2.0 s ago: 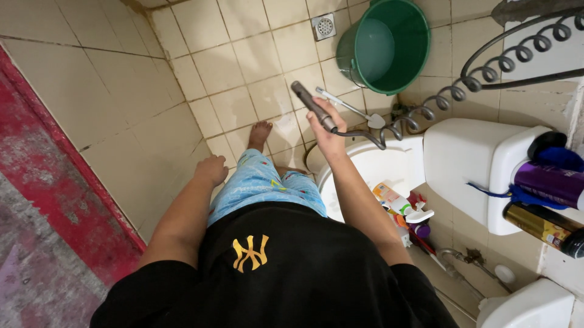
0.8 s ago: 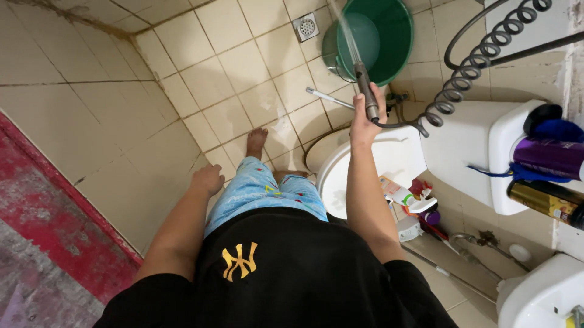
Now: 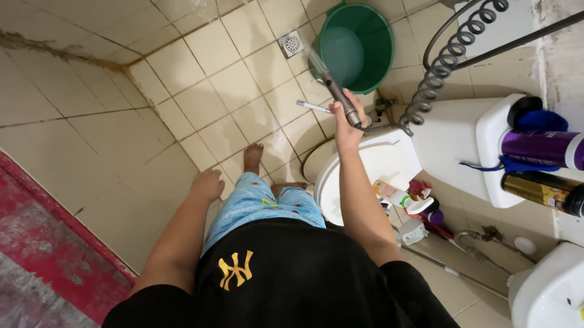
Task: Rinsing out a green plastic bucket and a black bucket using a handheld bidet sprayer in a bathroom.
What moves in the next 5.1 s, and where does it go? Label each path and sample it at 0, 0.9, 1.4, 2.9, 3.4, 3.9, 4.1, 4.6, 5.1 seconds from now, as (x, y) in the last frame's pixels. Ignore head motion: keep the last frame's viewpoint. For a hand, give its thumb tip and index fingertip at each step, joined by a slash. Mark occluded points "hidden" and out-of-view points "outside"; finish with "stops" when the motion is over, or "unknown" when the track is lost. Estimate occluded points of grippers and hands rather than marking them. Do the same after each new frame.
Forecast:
grey handheld bidet sprayer: (339, 98) (322, 86) (344, 115) (352, 137) (295, 129) (267, 118) (259, 99) (249, 79) (264, 103)
left hand: (223, 181)/(220, 174) (226, 166)/(224, 159) (224, 175)/(220, 168) (219, 178)/(216, 170) (217, 180)/(214, 176) (216, 193)/(212, 189) (224, 196)/(219, 194) (235, 202)/(228, 199) (246, 206)/(238, 203)
right hand: (336, 103)/(343, 91) (317, 95)/(325, 75) (342, 117)/(342, 108) (350, 139)/(352, 131) (294, 135)/(292, 125) (270, 122)/(263, 112) (262, 109)/(259, 94) (255, 86)/(249, 68) (272, 112)/(260, 100)

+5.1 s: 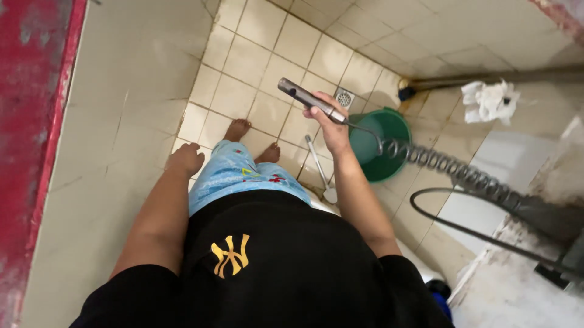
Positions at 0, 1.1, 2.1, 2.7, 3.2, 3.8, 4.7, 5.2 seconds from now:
grey handheld bidet sprayer: (311, 100) (342, 81) (367, 91) (393, 104) (397, 111) (424, 132) (403, 155) (394, 155)
left hand: (203, 154)/(198, 146) (205, 166)/(200, 159) (210, 161)/(205, 154) (211, 157)/(207, 150) (208, 154)/(204, 147) (214, 148)/(210, 140) stops
right hand: (309, 111)/(310, 96) (341, 84)/(349, 72) (364, 95)/(373, 83) (389, 107)/(402, 97) (393, 113)/(406, 105) (416, 133)/(432, 129) (399, 152)/(412, 150) (392, 154)/(405, 150)

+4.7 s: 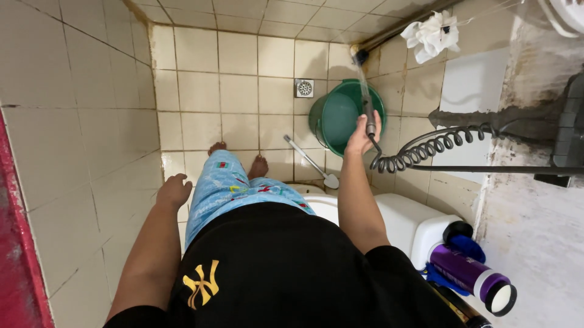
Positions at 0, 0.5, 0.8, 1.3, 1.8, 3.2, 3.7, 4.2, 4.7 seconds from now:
grey handheld bidet sprayer: (369, 117) (360, 120) (365, 116) (364, 92) (306, 82) (250, 92) (256, 87) (259, 93) (289, 109)
left hand: (191, 182)/(185, 176) (192, 183)/(186, 177) (193, 179)/(187, 172) (195, 157)/(190, 148) (172, 159)/(168, 150) (158, 165)/(154, 158) (160, 167)/(156, 160) (160, 168)/(156, 161) (164, 168)/(161, 161)
right hand: (363, 115)/(375, 108) (358, 119)/(368, 111) (363, 117)/(373, 109) (361, 100)/(372, 86) (305, 92)/(315, 75) (246, 102)/(249, 85) (252, 96)/(257, 80) (254, 101)/(260, 86) (283, 114)/(292, 104)

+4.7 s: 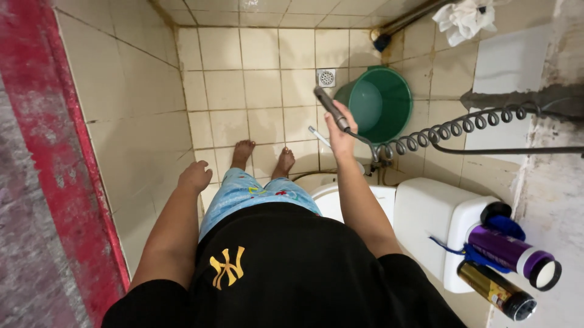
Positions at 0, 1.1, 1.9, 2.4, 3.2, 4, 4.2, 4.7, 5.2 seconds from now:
grey handheld bidet sprayer: (331, 108) (378, 121) (393, 104) (384, 103) (444, 153) (415, 138) (414, 138) (416, 135) (412, 124)
left hand: (211, 170)/(206, 164) (215, 164)/(211, 157) (217, 165)/(213, 157) (217, 155)/(214, 147) (220, 145)/(218, 136) (216, 146)/(213, 138) stops
right hand: (326, 114)/(333, 103) (371, 122)/(382, 114) (387, 109)/(402, 101) (376, 106)/(389, 97) (436, 153)/(453, 152) (409, 135)/(422, 133) (408, 136)/(421, 134) (410, 132)/(424, 131) (405, 124)/(418, 119)

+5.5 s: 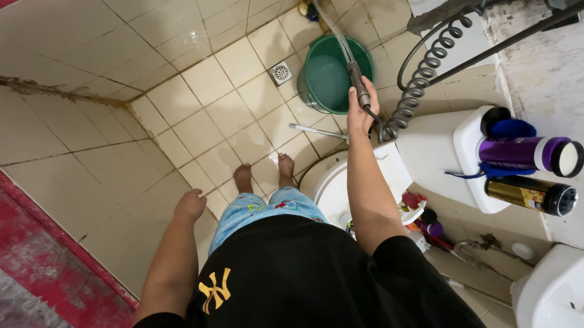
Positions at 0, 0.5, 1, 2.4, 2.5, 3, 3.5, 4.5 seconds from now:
grey handheld bidet sprayer: (359, 85) (364, 89) (371, 95) (369, 88) (365, 89) (359, 88) (355, 83) (354, 82)
right hand: (353, 87)/(362, 77) (357, 91)/(368, 82) (365, 97)/(375, 88) (363, 88)/(373, 80) (360, 89)/(369, 81) (353, 89)/(362, 80) (349, 86)/(359, 76) (347, 86)/(356, 74)

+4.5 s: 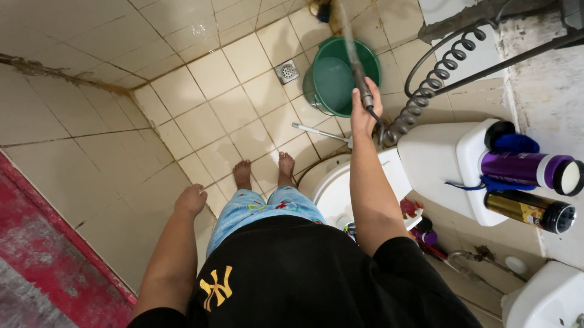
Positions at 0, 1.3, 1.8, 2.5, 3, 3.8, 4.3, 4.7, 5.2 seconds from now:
grey handheld bidet sprayer: (362, 86) (319, 89) (311, 109) (269, 117) (250, 112) (247, 116) (245, 134) (242, 116) (235, 112)
left hand: (205, 192)/(202, 186) (204, 193)/(200, 187) (205, 194)/(200, 188) (204, 198)/(200, 192) (201, 200)/(197, 194) (202, 199)/(198, 194) (203, 201)/(199, 196) (203, 203)/(199, 197) (205, 208)/(201, 203)
right hand: (355, 89)/(365, 78) (318, 98)/(325, 83) (309, 114)/(313, 102) (268, 125)/(268, 111) (251, 121)/(250, 105) (248, 125)/(244, 109) (247, 143)/(241, 130) (247, 124)/(243, 108) (241, 121)/(235, 103)

